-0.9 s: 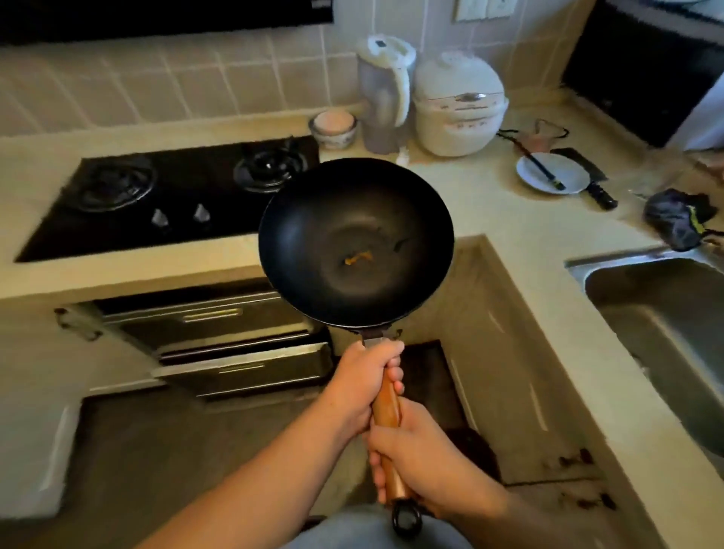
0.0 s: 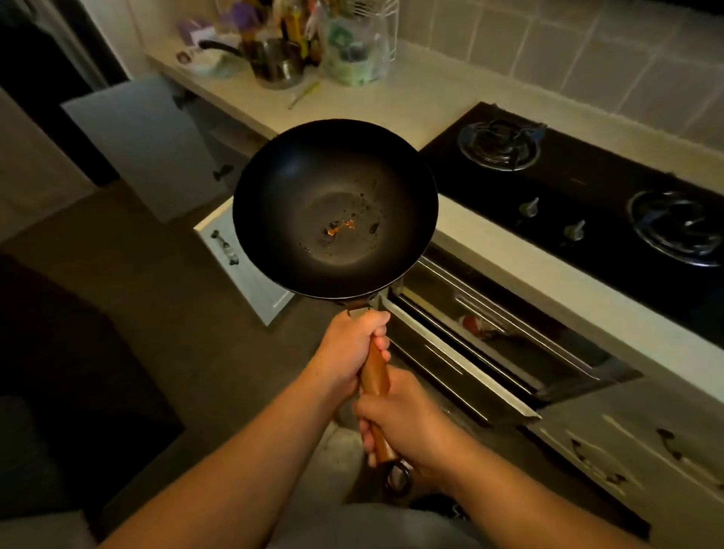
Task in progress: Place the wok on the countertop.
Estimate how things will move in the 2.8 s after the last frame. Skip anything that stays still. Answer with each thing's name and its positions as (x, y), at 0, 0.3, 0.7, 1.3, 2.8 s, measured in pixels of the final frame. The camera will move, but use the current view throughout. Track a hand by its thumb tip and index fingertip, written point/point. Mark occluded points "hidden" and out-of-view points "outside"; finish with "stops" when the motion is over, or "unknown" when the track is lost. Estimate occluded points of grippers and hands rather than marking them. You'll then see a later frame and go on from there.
black wok with wooden handle: (336, 212) (306, 149) (270, 104) (283, 46) (395, 57)
left hand: (391, 316)/(385, 332) (359, 239)/(353, 246) (318, 189)/(310, 189) (297, 127)/(282, 128) (382, 112)/(370, 108)
right hand: (359, 413)/(353, 413) (344, 311)/(339, 310) (301, 241)/(294, 239) (246, 155)/(240, 152) (335, 110)/(334, 111)

